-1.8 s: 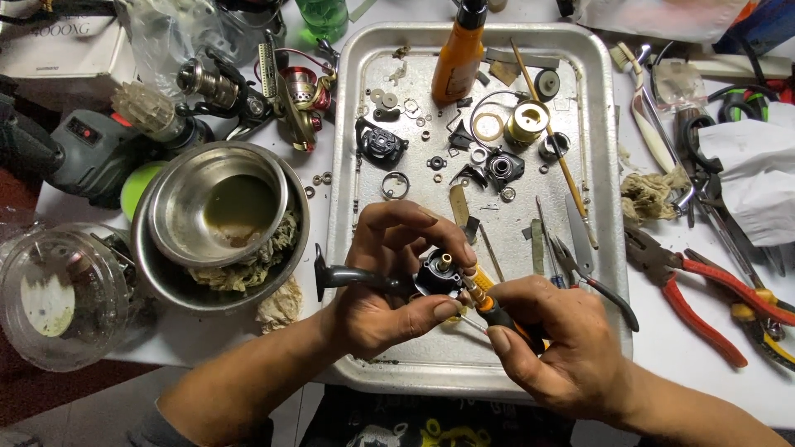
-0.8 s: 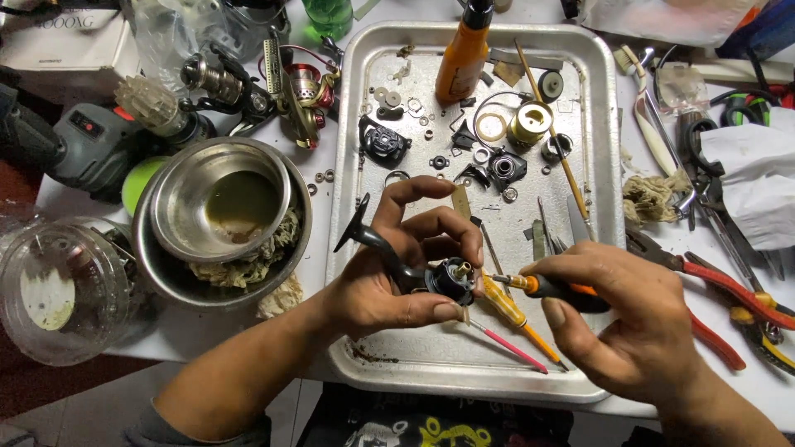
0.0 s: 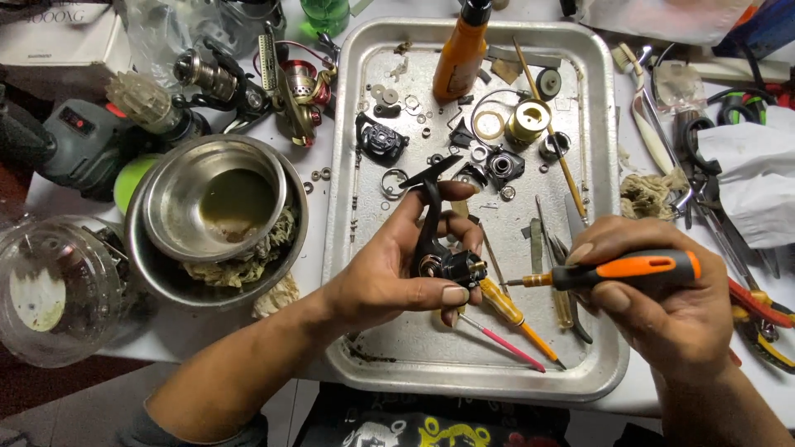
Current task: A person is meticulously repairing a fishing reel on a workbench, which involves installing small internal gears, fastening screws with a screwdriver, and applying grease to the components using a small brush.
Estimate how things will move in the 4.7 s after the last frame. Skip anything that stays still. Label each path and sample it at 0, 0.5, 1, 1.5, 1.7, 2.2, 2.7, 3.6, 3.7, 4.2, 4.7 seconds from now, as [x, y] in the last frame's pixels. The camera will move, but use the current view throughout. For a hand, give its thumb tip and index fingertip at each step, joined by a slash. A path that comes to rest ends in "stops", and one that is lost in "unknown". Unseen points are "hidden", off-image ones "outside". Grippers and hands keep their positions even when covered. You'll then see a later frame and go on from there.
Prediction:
black fishing reel body: [445, 263] [458, 280] [463, 314] [487, 288] [487, 289] [496, 292] [485, 290] [470, 300] [469, 300] [468, 291] [467, 273]
orange and black screwdriver: [615, 269] [587, 270] [563, 253] [591, 239] [591, 239] [592, 245] [585, 246] [548, 246] [546, 248] [587, 326] [572, 326]
left hand: [456, 295]/[471, 194] [470, 307]/[489, 230] [470, 313]/[491, 255] [473, 334]/[507, 266] [482, 335]/[511, 266] [483, 332]/[493, 300] [482, 334]/[499, 321] [474, 337]/[480, 291] [473, 336]/[483, 293] [480, 328]/[474, 290] [486, 311]/[475, 289]
right hand: [604, 289]/[590, 258] [552, 262]/[545, 250] [515, 257]/[507, 225] [539, 224]/[538, 230] [542, 222]/[542, 231] [543, 224]/[540, 228] [536, 232]/[535, 230] [502, 243]/[510, 255] [502, 247]/[503, 249] [522, 307]/[526, 293] [505, 298]/[509, 291]

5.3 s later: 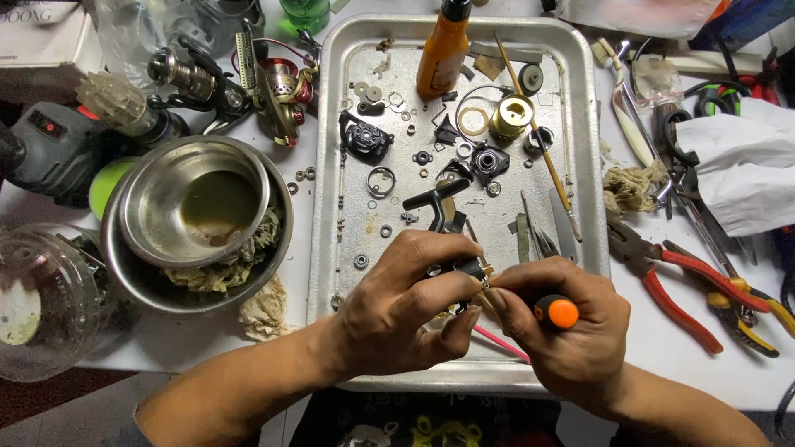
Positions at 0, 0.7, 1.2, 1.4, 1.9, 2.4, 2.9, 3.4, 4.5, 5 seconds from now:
black fishing reel body: [457, 268] [459, 271] [452, 278] [453, 280] [451, 282] [451, 288] [450, 287] [445, 291] stops
orange and black screwdriver: [558, 312] [555, 320] [552, 325] [553, 323] [551, 325] [553, 325] [555, 336] [550, 341] [546, 337] [543, 344]
left hand: [477, 312]/[471, 283] [475, 310]/[471, 288] [469, 305]/[468, 296] [470, 315]/[471, 296] [464, 308]/[469, 296] [469, 332]/[470, 303] [465, 313]/[459, 302] [460, 312]/[462, 308] [464, 323]/[468, 313] [466, 325]/[469, 313]
right hand: [493, 294]/[498, 288] [493, 296]/[502, 287] [487, 300]/[494, 293] [492, 300]/[492, 294] [489, 302]/[491, 298] [492, 305]/[493, 301] [494, 308]/[498, 301] [487, 311]/[493, 300] stops

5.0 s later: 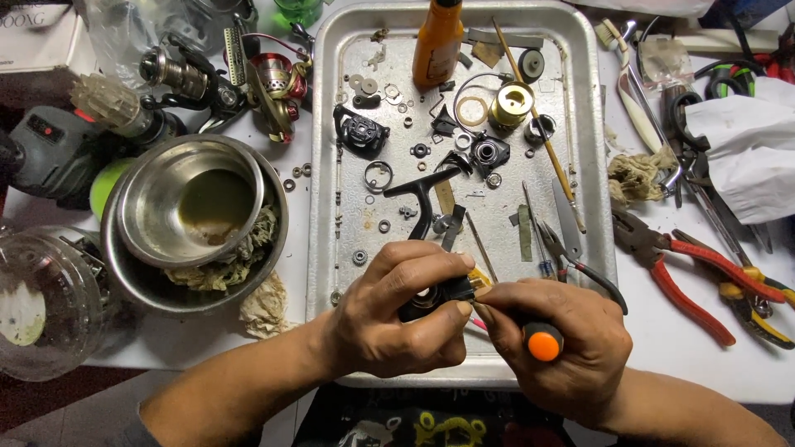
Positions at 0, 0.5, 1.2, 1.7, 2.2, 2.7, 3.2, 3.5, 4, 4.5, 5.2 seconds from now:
orange and black screwdriver: [542, 340] [539, 345] [531, 340] [535, 338] [538, 337] [539, 335] [540, 329] [540, 329] [528, 345] [499, 365] [574, 330]
left hand: [460, 322]/[461, 310] [462, 324]/[460, 311] [461, 316]/[459, 303] [462, 315]/[457, 300] [454, 309]/[462, 301] [456, 310]/[463, 301] [455, 303]/[460, 301] [455, 304]/[461, 303] [451, 300]/[458, 294] [460, 311]/[435, 287] [454, 305]/[425, 275]
right hand: [483, 308]/[487, 301] [482, 307]/[487, 300] [479, 304]/[485, 295] [481, 301]/[487, 295] [485, 299]/[490, 295] [484, 300]/[491, 294] [482, 301]/[485, 291] [482, 298]/[485, 291] [476, 302]/[482, 291] [490, 352]/[474, 295] [507, 310]/[522, 285]

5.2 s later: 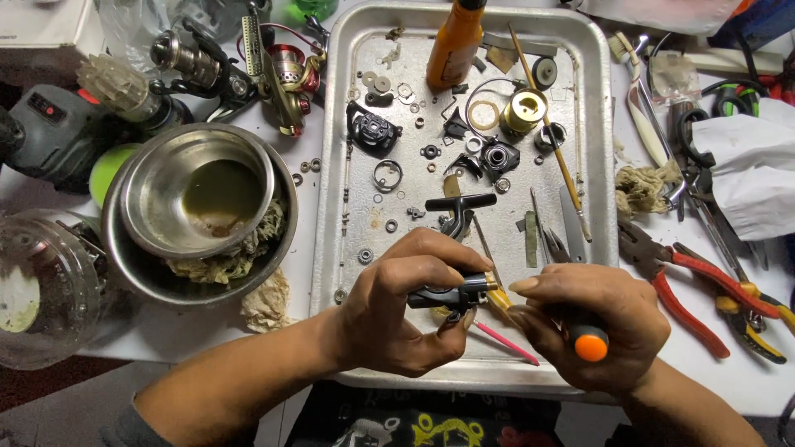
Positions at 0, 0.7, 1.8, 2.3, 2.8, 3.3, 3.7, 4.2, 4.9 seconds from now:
black fishing reel body: [455, 293] [443, 234] [462, 229] [473, 248] [486, 250] [487, 268] [491, 267] [490, 248] [494, 259]
orange and black screwdriver: [586, 340] [628, 189] [663, 204] stops
left hand: [471, 311]/[448, 280] [447, 240]/[434, 208] [432, 233]/[422, 214] [425, 233]/[433, 218] [451, 280]/[438, 243] [445, 269]/[441, 227] [450, 258]/[450, 218] [455, 233]/[459, 198] [462, 237]/[474, 211]
right hand: [518, 317]/[534, 293] [604, 186]/[610, 166] [513, 280]/[509, 289] [537, 273]/[531, 263] [552, 261]/[534, 257] [561, 254]/[531, 233] [578, 238]/[541, 209] [550, 207]/[518, 181] [541, 225]/[506, 199]

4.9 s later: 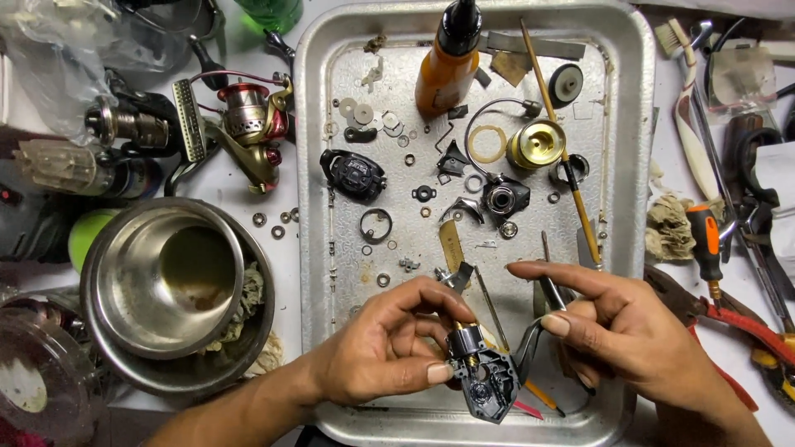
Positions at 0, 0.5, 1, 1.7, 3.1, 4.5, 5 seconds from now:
black fishing reel body: [487, 375] [499, 390] [480, 376] [482, 384] [502, 417] [502, 408] [502, 409]
left hand: [446, 369]/[465, 318] [450, 404]/[478, 334] [442, 394]/[470, 333] [443, 422]/[471, 346] outside/[500, 392] [481, 441]/[497, 408] [476, 437]/[498, 410]
right hand: [546, 321]/[509, 271] [561, 331]/[530, 283] [559, 329]/[541, 269] [554, 330]/[541, 272] [542, 321]/[517, 290] [515, 369]/[512, 354] [517, 371]/[523, 364]

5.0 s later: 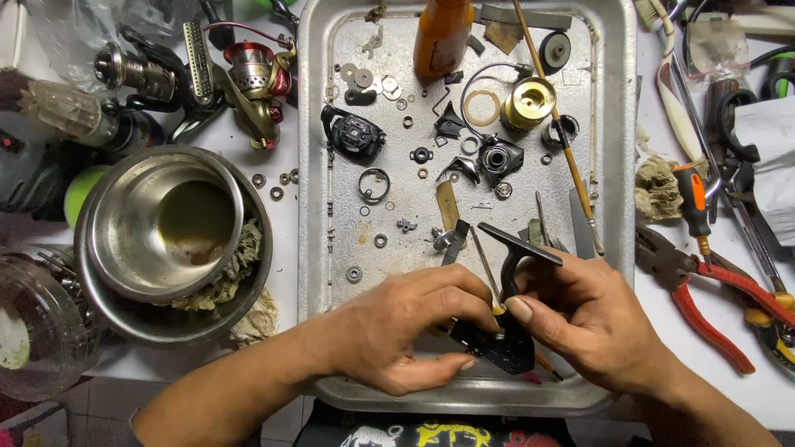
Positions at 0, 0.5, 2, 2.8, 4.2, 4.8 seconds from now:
black fishing reel body: [499, 338] [496, 316] [495, 310] [505, 308] [507, 321] [504, 321]
left hand: [474, 357]/[495, 324] [459, 327]/[477, 286] [447, 326]/[479, 275] [467, 354]/[491, 278] [462, 333]/[499, 301] [478, 361]/[496, 306]
right hand: [513, 307]/[520, 305] [524, 280]/[522, 277] [528, 274]/[523, 270] [527, 257]/[519, 262] [531, 274]/[523, 265] [530, 279]/[519, 270]

